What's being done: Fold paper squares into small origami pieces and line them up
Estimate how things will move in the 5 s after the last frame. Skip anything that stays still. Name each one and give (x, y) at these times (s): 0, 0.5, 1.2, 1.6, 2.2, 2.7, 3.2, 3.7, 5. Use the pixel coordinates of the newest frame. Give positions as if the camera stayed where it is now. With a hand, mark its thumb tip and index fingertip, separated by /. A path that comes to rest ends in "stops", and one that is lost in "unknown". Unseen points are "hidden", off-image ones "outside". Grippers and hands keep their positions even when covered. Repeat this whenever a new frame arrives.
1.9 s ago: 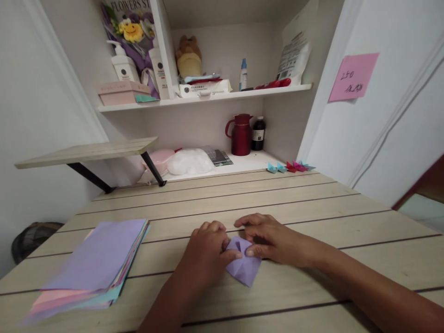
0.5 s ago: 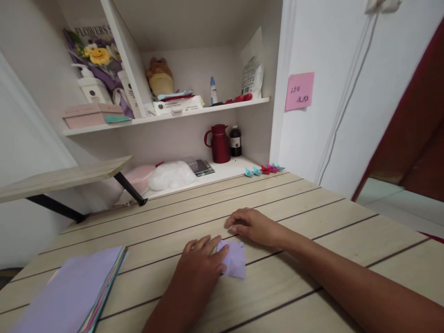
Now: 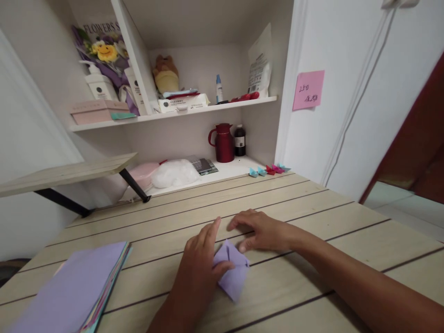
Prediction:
folded purple origami paper: (232, 269) (229, 257) (230, 256) (230, 257) (217, 252) (217, 245) (217, 245) (216, 253) (206, 229)
left hand: (226, 262)/(222, 223) (221, 256)/(227, 247) (221, 255)/(224, 254) (221, 254)/(224, 254) (205, 249)/(204, 236) (210, 243)/(223, 232) (210, 250)/(217, 236) (209, 249)/(215, 241) (204, 228)/(210, 224)
right hand: (241, 250)/(232, 233) (234, 233)/(227, 223) (235, 238)/(228, 240) (233, 240)/(225, 235) (222, 245)/(228, 243) (222, 242)/(224, 236) (226, 233)/(218, 229) (220, 238)/(218, 234) (203, 232)/(204, 228)

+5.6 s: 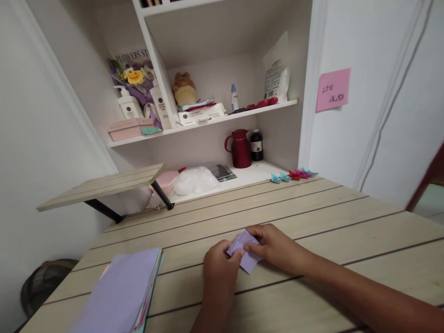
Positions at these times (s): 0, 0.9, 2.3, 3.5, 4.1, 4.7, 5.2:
folded purple origami paper: (246, 251) (251, 224) (243, 243) (240, 249) (241, 249) (243, 236) (235, 238)
left hand: (243, 252)/(242, 259) (238, 251)/(231, 231) (234, 246)/(236, 247) (242, 257)/(238, 243) (243, 260)/(237, 254) (231, 248)/(221, 231) (237, 242)/(237, 239)
right hand: (247, 248)/(251, 252) (252, 226)/(254, 231) (250, 242)/(254, 245) (246, 244)/(238, 235) (249, 252)/(238, 237) (244, 235)/(250, 230) (240, 240)/(246, 236)

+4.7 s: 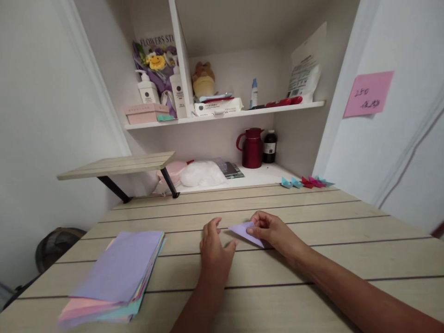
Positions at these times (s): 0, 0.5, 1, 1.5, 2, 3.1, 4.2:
folded purple origami paper: (246, 232) (238, 233) (247, 237) (248, 234) (246, 239) (247, 240) (225, 238)
left hand: (231, 242)/(223, 224) (239, 237)/(239, 234) (240, 233)/(242, 237) (239, 228)/(244, 237) (237, 226)/(241, 233) (242, 231)/(243, 230) (220, 236)/(221, 230)
right hand: (247, 232)/(254, 228) (243, 235)/(249, 233) (247, 226)/(251, 236) (249, 223)/(250, 237) (246, 226)/(249, 240) (247, 227)/(247, 239) (250, 228)/(252, 236)

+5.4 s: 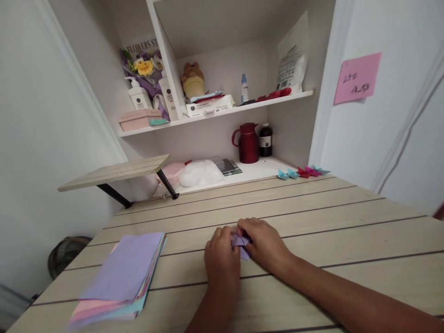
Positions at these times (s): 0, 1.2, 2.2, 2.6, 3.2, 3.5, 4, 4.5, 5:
folded purple origami paper: (241, 244) (263, 257) (265, 258) (266, 259) (265, 260) (267, 256) (258, 242) (252, 245) (254, 247)
left hand: (230, 248)/(237, 240) (255, 267)/(271, 260) (254, 256)/(256, 260) (254, 259)/(256, 261) (251, 262)/(262, 246) (264, 271)/(271, 258) (266, 275)/(263, 245) (254, 270)/(255, 257) (237, 250)/(239, 231)
right hand: (250, 242)/(242, 239) (276, 259)/(263, 258) (265, 247)/(270, 253) (262, 243)/(268, 249) (261, 243)/(269, 245) (265, 237)/(265, 238) (293, 283)/(263, 244) (268, 268)/(250, 247) (260, 262)/(251, 248)

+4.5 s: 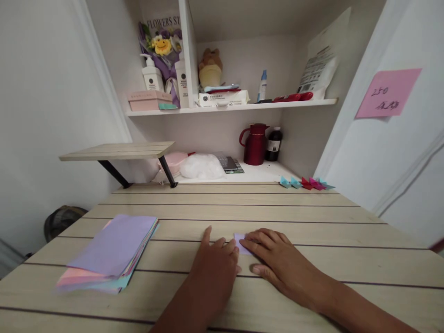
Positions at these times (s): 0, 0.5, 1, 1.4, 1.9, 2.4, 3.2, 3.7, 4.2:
folded purple origami paper: (242, 244) (245, 247) (244, 247) (241, 241) (248, 245) (245, 259) (237, 257) (234, 252) (232, 243)
left hand: (240, 269)/(244, 257) (227, 246)/(232, 229) (233, 246)/(242, 240) (239, 243)/(245, 246) (238, 227)/(242, 234) (243, 247)/(238, 254) (218, 232)/(216, 241) (227, 261)/(235, 258) (228, 260)/(236, 246)
right hand: (254, 269)/(240, 247) (248, 262)/(241, 247) (243, 259)/(238, 246) (245, 238)/(241, 242) (248, 232)/(251, 241) (253, 233)/(256, 245) (248, 257)/(244, 261) (249, 259)/(241, 257) (248, 256)/(235, 246)

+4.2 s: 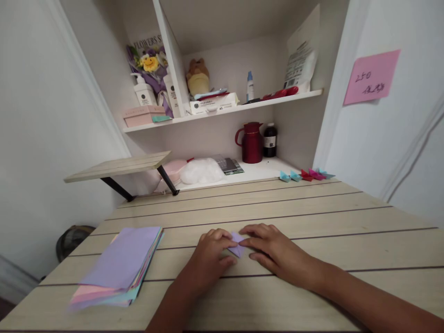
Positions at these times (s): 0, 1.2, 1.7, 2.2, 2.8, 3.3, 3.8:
folded purple origami paper: (236, 244) (237, 244) (240, 244) (242, 242) (246, 241) (243, 244) (241, 246)
left hand: (233, 262)/(241, 247) (234, 248)/(238, 250) (233, 241)/(229, 254) (238, 246)/(230, 247) (238, 247)/(253, 243) (239, 248)/(250, 244) (240, 250)/(243, 239)
right hand: (253, 256)/(239, 247) (245, 247)/(242, 248) (243, 236)/(248, 243) (245, 235)/(249, 237) (250, 235)/(246, 239) (252, 251)/(242, 250) (251, 251)/(242, 250)

